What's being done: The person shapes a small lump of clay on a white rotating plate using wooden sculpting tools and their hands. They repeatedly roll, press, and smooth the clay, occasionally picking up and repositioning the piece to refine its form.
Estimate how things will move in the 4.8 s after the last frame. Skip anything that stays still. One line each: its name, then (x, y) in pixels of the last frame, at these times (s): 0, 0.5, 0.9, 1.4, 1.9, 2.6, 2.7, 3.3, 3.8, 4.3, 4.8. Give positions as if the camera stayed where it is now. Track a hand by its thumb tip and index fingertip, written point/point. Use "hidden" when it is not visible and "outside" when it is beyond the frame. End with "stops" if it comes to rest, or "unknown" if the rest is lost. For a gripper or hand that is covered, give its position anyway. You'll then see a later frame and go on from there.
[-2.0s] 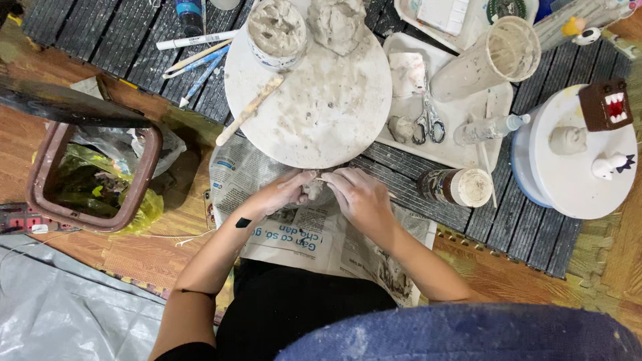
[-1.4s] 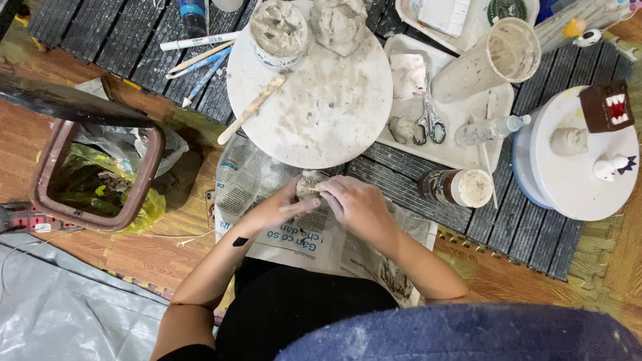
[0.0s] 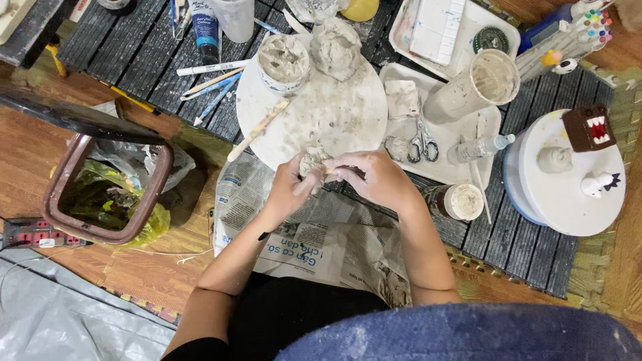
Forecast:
small lump of gray clay: (313, 164) (310, 165) (299, 161) (323, 156) (348, 124) (349, 131) (340, 136) (320, 134) (320, 132) (313, 137) (333, 130)
long wooden sculpting spatula: (258, 129) (258, 129) (258, 129) (258, 129) (258, 129) (258, 129) (258, 129) (268, 120) (264, 122) (301, 132) (297, 122)
pointed wooden sculpting knife: (331, 172) (360, 143) (363, 101) (382, 103) stops
left hand: (316, 170)/(314, 153) (311, 172)/(308, 151) (296, 162)/(296, 143) (310, 153)/(328, 144) (312, 106)/(334, 100) (289, 170)/(289, 156) (292, 171)/(291, 157) (277, 144)/(265, 125) (251, 134)/(249, 126) (290, 142)/(289, 134) (278, 134)/(284, 128)
right hand: (338, 171)/(329, 162) (367, 149)/(361, 138) (359, 107)/(356, 89) (310, 166)/(323, 129) (336, 110)/(334, 109) (342, 124)/(342, 130) (332, 137)/(341, 136) (300, 128)/(320, 139) (307, 134)/(320, 126) (299, 142)/(299, 137) (333, 123)/(333, 114)

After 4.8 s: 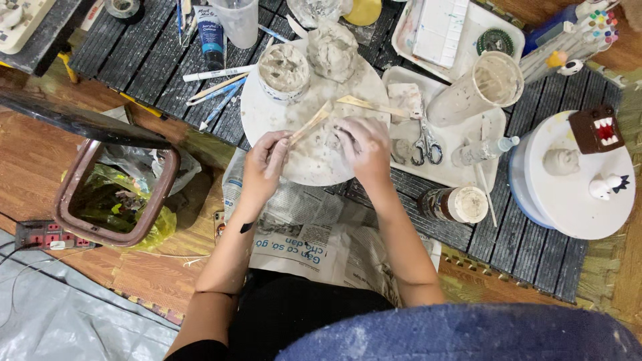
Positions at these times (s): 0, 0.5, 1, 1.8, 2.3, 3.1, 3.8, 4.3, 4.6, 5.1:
small lump of gray clay: (339, 137) (343, 141) (345, 159) (352, 136) (342, 135) (344, 138) (339, 139) (339, 139) (336, 140) (330, 130)
long wooden sculpting spatula: (304, 129) (306, 128) (344, 143) (285, 116) (307, 128) (334, 131) (334, 136) (332, 140) (332, 137) (311, 132)
left hand: (286, 141)/(292, 136) (291, 143)/(297, 136) (332, 160)/(331, 143) (281, 146)/(275, 129) (299, 147)/(296, 131) (326, 150)/(324, 137) (328, 158)/(327, 147) (326, 161)/(326, 151) (325, 159)/(323, 148) (306, 156)/(308, 155)
right hand: (339, 131)/(340, 122) (338, 143)/(340, 123) (339, 154)/(339, 148) (352, 138)/(350, 127) (336, 146)/(342, 129) (334, 130)/(332, 127) (344, 115)/(337, 115) (342, 111)/(335, 117) (344, 106)/(335, 112) (352, 105)/(353, 100)

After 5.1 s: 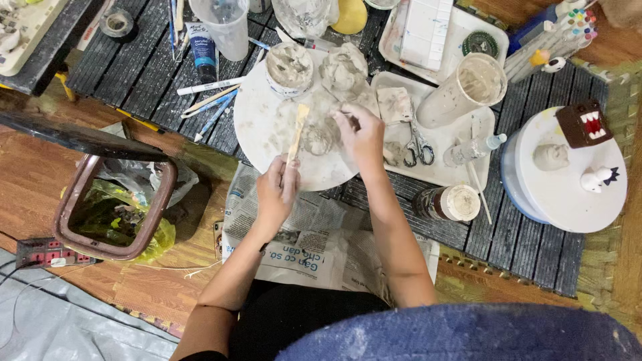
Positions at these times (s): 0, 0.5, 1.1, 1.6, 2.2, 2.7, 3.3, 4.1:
small lump of gray clay: (319, 138) (319, 138) (325, 145) (333, 160) (326, 155) (325, 154) (331, 147) (320, 152)
long wooden sculpting spatula: (296, 140) (291, 141) (308, 148) (323, 145) (318, 140) (325, 135) (318, 142) (333, 124)
left hand: (293, 165)/(296, 163) (289, 163)/(294, 164) (304, 170)/(312, 170) (312, 166)/(313, 154) (306, 157)/(304, 148) (307, 159)/(304, 145) (308, 160)/(302, 155) (311, 149)/(315, 134)
right hand: (336, 113)/(336, 108) (331, 146)/(327, 128) (320, 149)/(322, 129) (322, 152)/(325, 139) (325, 142)/(322, 142) (325, 145)/(321, 132) (330, 138)/(327, 140) (323, 141)/(322, 130)

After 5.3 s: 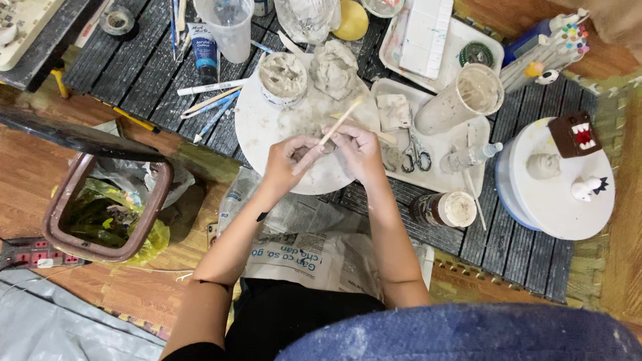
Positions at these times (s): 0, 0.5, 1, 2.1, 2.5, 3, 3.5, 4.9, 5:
long wooden sculpting spatula: (337, 125) (324, 120) (334, 119) (324, 131) (321, 139) (302, 135) (304, 135) (292, 136) (288, 138)
left hand: (320, 152)/(321, 146) (305, 145)/(313, 136) (309, 149)/(311, 135) (298, 161)/(303, 137) (295, 168)/(300, 145) (281, 159)/(282, 139) (281, 158)/(283, 140) (272, 160)/(271, 144) (268, 158)/(268, 145)
right hand: (332, 134)/(326, 129) (331, 150)/(326, 140) (324, 135)/(327, 122) (330, 132)/(345, 107) (345, 120)/(342, 108) (320, 155)/(325, 129) (321, 155)/(323, 131) (333, 142)/(332, 136) (332, 143)/(332, 136)

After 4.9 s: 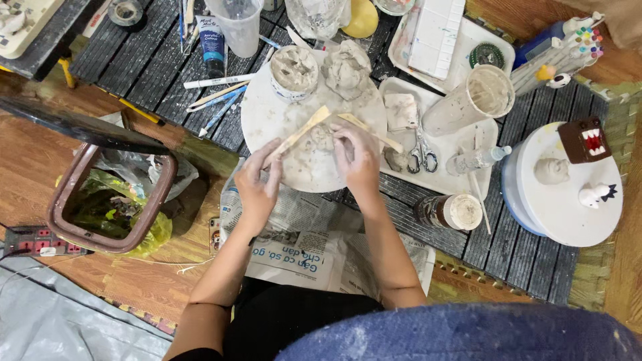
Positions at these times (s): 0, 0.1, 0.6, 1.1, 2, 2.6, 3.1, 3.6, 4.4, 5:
small lump of gray clay: (323, 137) (323, 139) (337, 160) (338, 153) (312, 132) (320, 138) (332, 128) (331, 133) (347, 152) (335, 157)
long wooden sculpting spatula: (298, 134) (294, 136) (310, 134) (327, 135) (238, 84) (241, 77) (239, 82) stops
left hand: (277, 158)/(276, 142) (274, 156)/(273, 143) (290, 155)/(287, 144) (310, 159)/(308, 151) (228, 100)/(226, 100) (226, 81)/(229, 75) (251, 140)/(247, 131) (245, 136)/(242, 134) (351, 173)/(356, 140) (345, 155)/(338, 161)
right hand: (339, 141)/(338, 135) (338, 142)/(338, 135) (329, 149)/(331, 141) (327, 145)/(325, 141) (298, 130)/(308, 122) (307, 134)/(314, 124) (320, 127)/(333, 124) (321, 126)/(330, 122) (385, 124)/(384, 114) (375, 132)/(384, 114)

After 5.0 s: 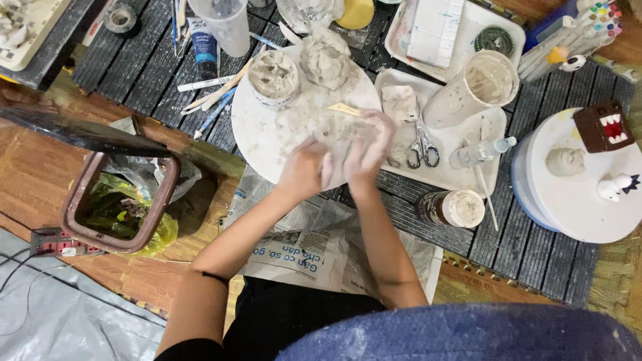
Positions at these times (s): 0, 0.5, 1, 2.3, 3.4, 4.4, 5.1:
small lump of gray clay: (323, 160) (237, 126) (242, 133) (254, 137) (248, 118) (255, 127) (259, 134)
pointed wooden sculpting knife: (357, 112) (369, 112) (358, 100) hidden (378, 106) (373, 122) (376, 120)
left hand: (333, 158)/(327, 164) (238, 121)/(240, 120) (249, 127)/(246, 121) (263, 130)/(256, 126) (261, 114)/(250, 108) (269, 125)/(253, 120) (273, 134)/(255, 126)
right hand: (362, 133)/(370, 114) (374, 121)/(375, 112) (374, 109)/(365, 96) (374, 87)/(370, 80) (385, 111)/(378, 103) (381, 137)/(376, 121) (387, 136)/(382, 124)

